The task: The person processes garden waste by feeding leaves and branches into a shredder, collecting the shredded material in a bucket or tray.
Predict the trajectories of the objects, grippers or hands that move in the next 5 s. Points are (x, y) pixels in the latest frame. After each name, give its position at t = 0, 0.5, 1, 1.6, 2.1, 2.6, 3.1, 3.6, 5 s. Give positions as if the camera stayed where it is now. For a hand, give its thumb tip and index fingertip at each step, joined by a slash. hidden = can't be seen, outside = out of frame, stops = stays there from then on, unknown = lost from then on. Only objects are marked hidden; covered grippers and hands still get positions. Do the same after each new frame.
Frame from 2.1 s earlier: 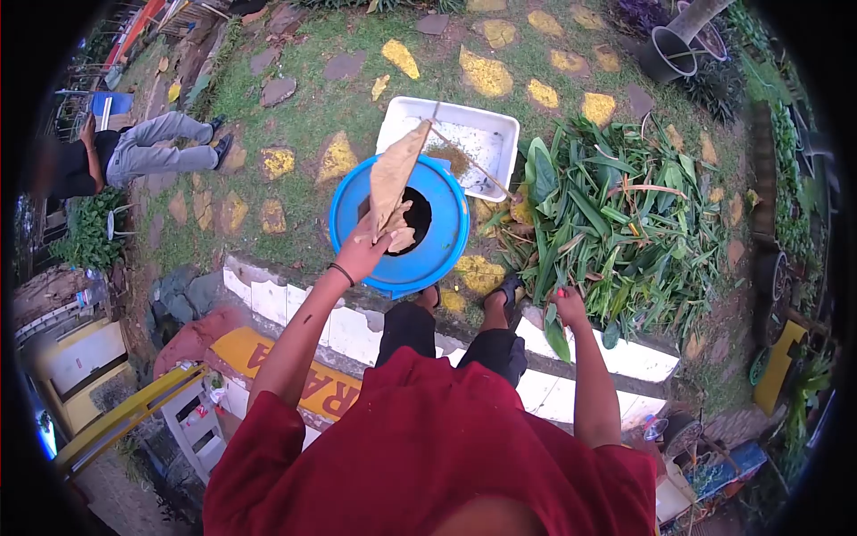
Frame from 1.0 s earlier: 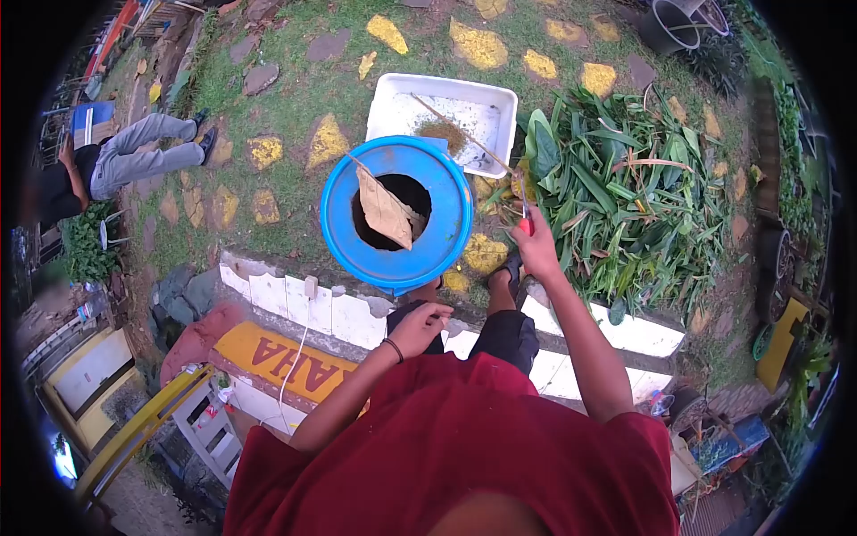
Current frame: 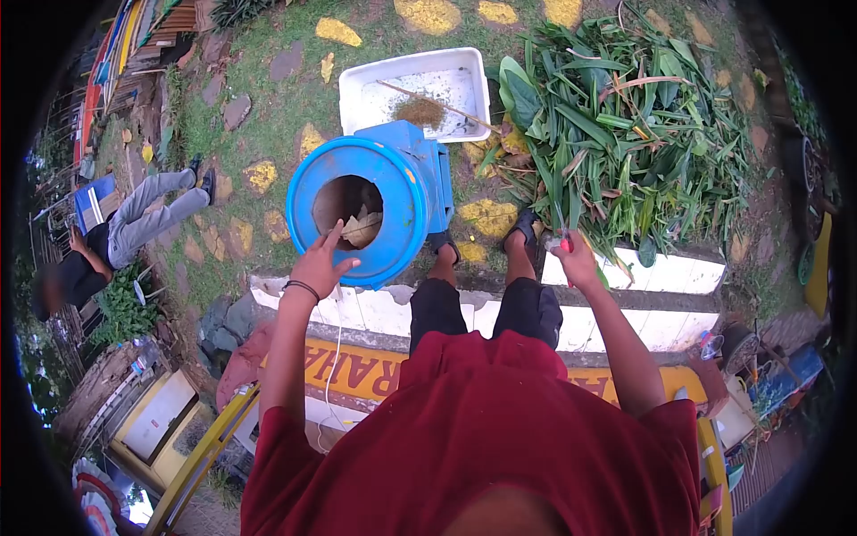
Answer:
red-handled pruning shears: (565, 240) (531, 274) (504, 279) (507, 278) (527, 343) (424, 303) (360, 290) (354, 292) (348, 295)
long thin wooden stick: (438, 106) (438, 106) (438, 106) (460, 115) (558, 124) (327, 254) (310, 318) (315, 324) (324, 300)
left hand: (350, 253)/(341, 223) (531, 180)/(528, 178) (477, 112)/(476, 125) (491, 129)/(490, 138) (517, 205)/(522, 213) (289, 373)/(299, 370) (284, 405)/(286, 402) (283, 400)/(284, 398) (289, 359)/(288, 354)
right hand: (556, 250)/(565, 237) (525, 269)/(517, 267) (500, 282)/(493, 278) (507, 275)/(494, 272) (524, 359)/(508, 330) (411, 330)/(419, 302) (344, 310)/(376, 299) (340, 311)/(368, 300) (338, 306)/(361, 310)

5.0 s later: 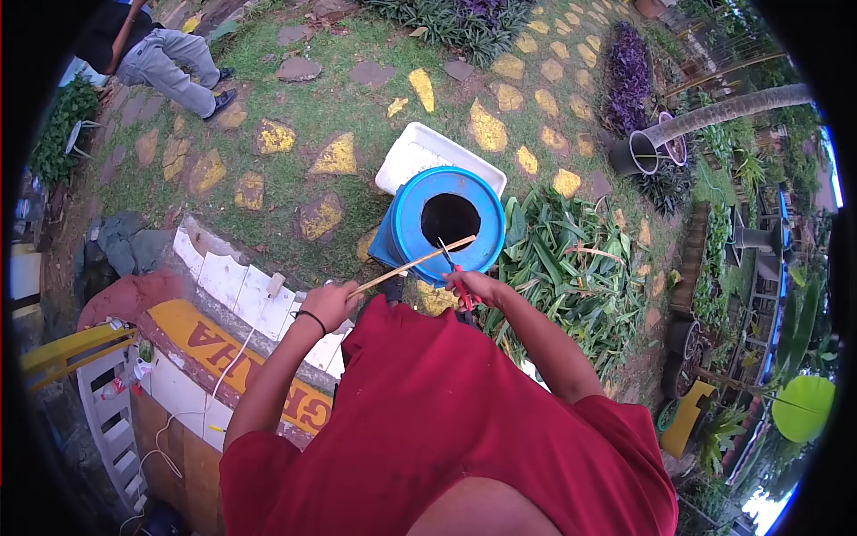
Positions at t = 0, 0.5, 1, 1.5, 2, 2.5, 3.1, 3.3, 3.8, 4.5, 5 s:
long thin wooden stick: (406, 268) (395, 256) (431, 254) (419, 252) (444, 245) (439, 252) (445, 243) (441, 237) (433, 236) (438, 240) (438, 244)
left hand: (360, 297)/(350, 294) (369, 276)/(357, 279) (407, 271)/(397, 271) (409, 261)/(399, 265) (434, 255)/(425, 254) (431, 259)/(420, 262) (431, 250)/(425, 249) (427, 244)/(419, 242) (426, 243)/(419, 242) (435, 250)/(427, 249) (434, 254)/(421, 256)

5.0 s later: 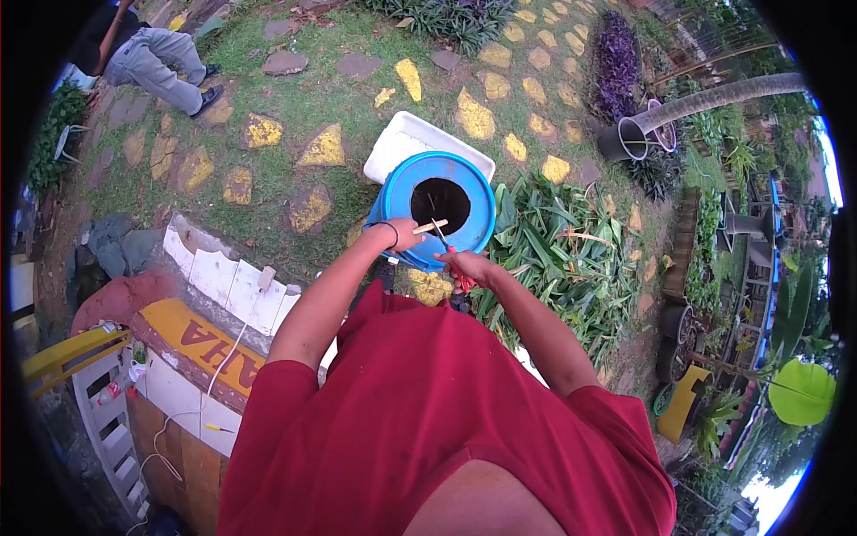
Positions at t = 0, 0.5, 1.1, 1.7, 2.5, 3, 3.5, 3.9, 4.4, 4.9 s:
red-handled pruning shears: (450, 252) (453, 254) (445, 251) (457, 262) (487, 310) (491, 320) (487, 322) (495, 331) (523, 339) (547, 322)
left hand: (424, 237)/(412, 240) (426, 230)/(419, 239) (425, 229)/(418, 238) (425, 228)/(420, 232) (374, 217)/(378, 214) (357, 306)/(351, 306) (359, 273)/(359, 275) (379, 284)/(375, 281) (444, 303)/(441, 303) (432, 313)/(430, 317)
right hand: (435, 254)/(445, 271) (439, 257)/(444, 271) (430, 251)/(451, 264) (444, 262)/(449, 281) (477, 307)/(479, 321) (480, 323)/(492, 334) (476, 325)/(489, 336) (487, 332)/(485, 346) (518, 340)/(519, 352) (546, 321)/(548, 330)

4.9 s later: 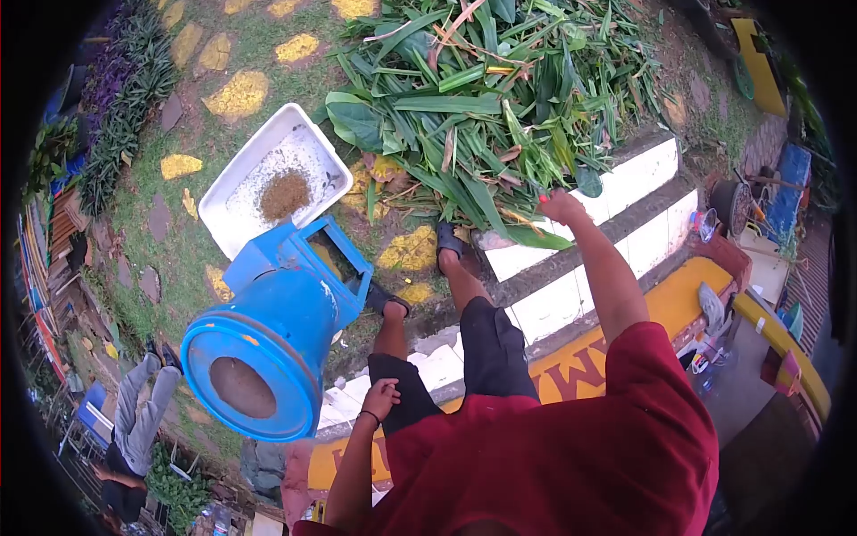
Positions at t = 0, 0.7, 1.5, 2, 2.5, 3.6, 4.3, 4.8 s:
red-handled pruning shears: (542, 200) (497, 122) (513, 131) (516, 178) (491, 159) (515, 180) (527, 184) (532, 180)
left hand: (393, 383)/(398, 381) (420, 339)/(427, 341) (426, 307)/(432, 309) (431, 296)/(437, 299) (421, 305)/(427, 307) (402, 317)/(409, 322) (412, 292)/(417, 297) (425, 276)/(429, 281)
right hand: (539, 207)/(557, 201) (496, 129)/(503, 130) (509, 140)/(522, 138) (522, 184)/(528, 173) (495, 158)/(503, 153) (510, 186)/(522, 180) (521, 189)/(526, 190) (536, 162)/(532, 166)

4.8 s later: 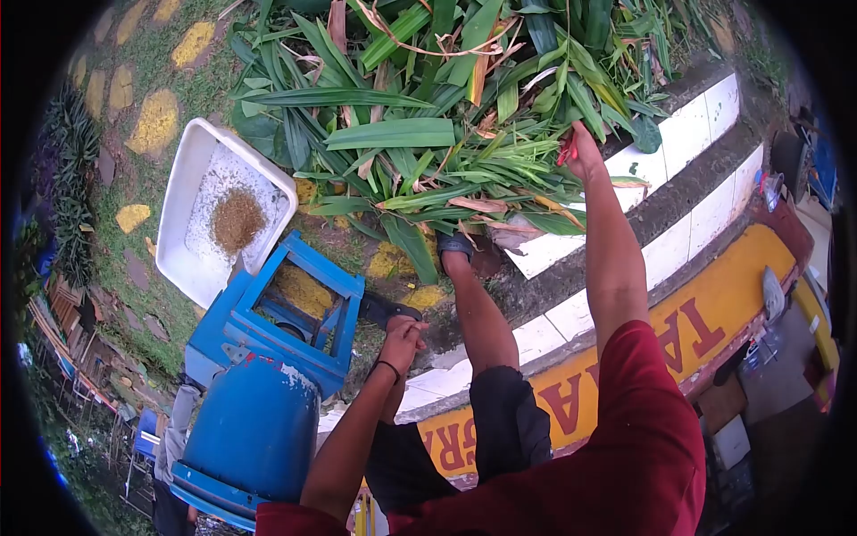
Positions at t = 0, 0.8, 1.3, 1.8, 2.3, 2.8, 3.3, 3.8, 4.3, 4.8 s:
red-handled pruning shears: (566, 147) (513, 180) (462, 197) (485, 290) (493, 329) (513, 324) (565, 446) outside outside outside
large brown dry leaf: hidden (595, 133) (542, 177) (540, 158) (494, 170) (579, 183) hidden hidden outside outside
left hand: (417, 325)/(425, 328) (377, 284)/(396, 274) (444, 214)/(450, 204) (512, 186)/(522, 153) (448, 184)/(469, 144) (513, 242)/(508, 213) unknown
right hand: (569, 118)/(564, 125) (504, 182)/(512, 172) (474, 226)/(478, 189) (490, 310)/(498, 273) (493, 346)/(501, 319) (506, 347)/(520, 321) (535, 468)/(558, 432) outside/(503, 535) outside outside

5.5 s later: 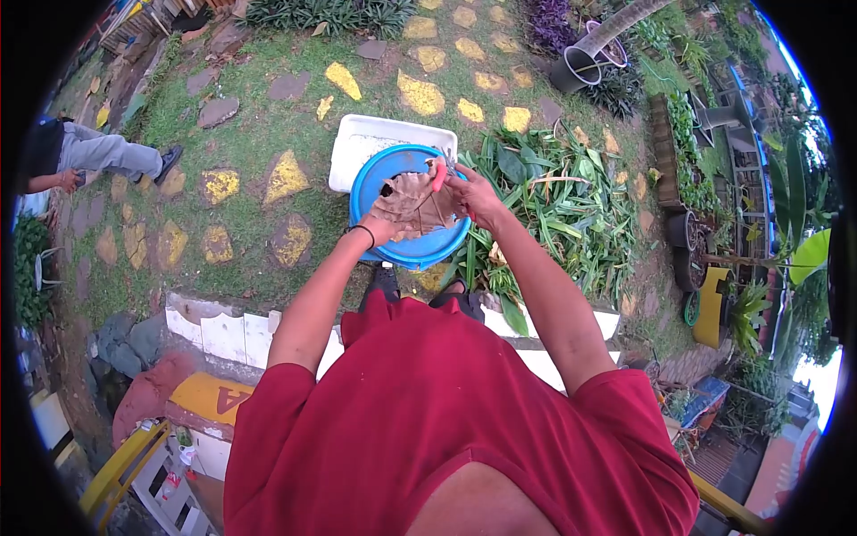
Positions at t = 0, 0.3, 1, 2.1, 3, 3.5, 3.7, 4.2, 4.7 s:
red-handled pruning shears: (446, 172) (462, 180) (460, 189) (524, 309) (529, 323) (525, 329) (511, 323) (495, 278) (507, 272)
large brown dry leaf: (418, 202) (421, 204) (436, 195) (420, 216) (420, 204) hidden hidden hidden hidden
left hand: (412, 229)/(407, 209) (412, 228)/(407, 204) (420, 197)/(423, 184) (428, 215)/(429, 208) (398, 227)/(404, 215) (407, 206)/(414, 194) (419, 217)/(426, 184) (498, 281)/(499, 290) (509, 277)/(508, 269)
right hand: (447, 178)/(453, 167) (455, 184)/(460, 184) (462, 203)/(471, 182) (516, 317)/(523, 313) (524, 324)/(528, 322) (520, 333)/(522, 333) (506, 328)/(507, 325) (487, 289)/(499, 277) (491, 305)/(520, 282)

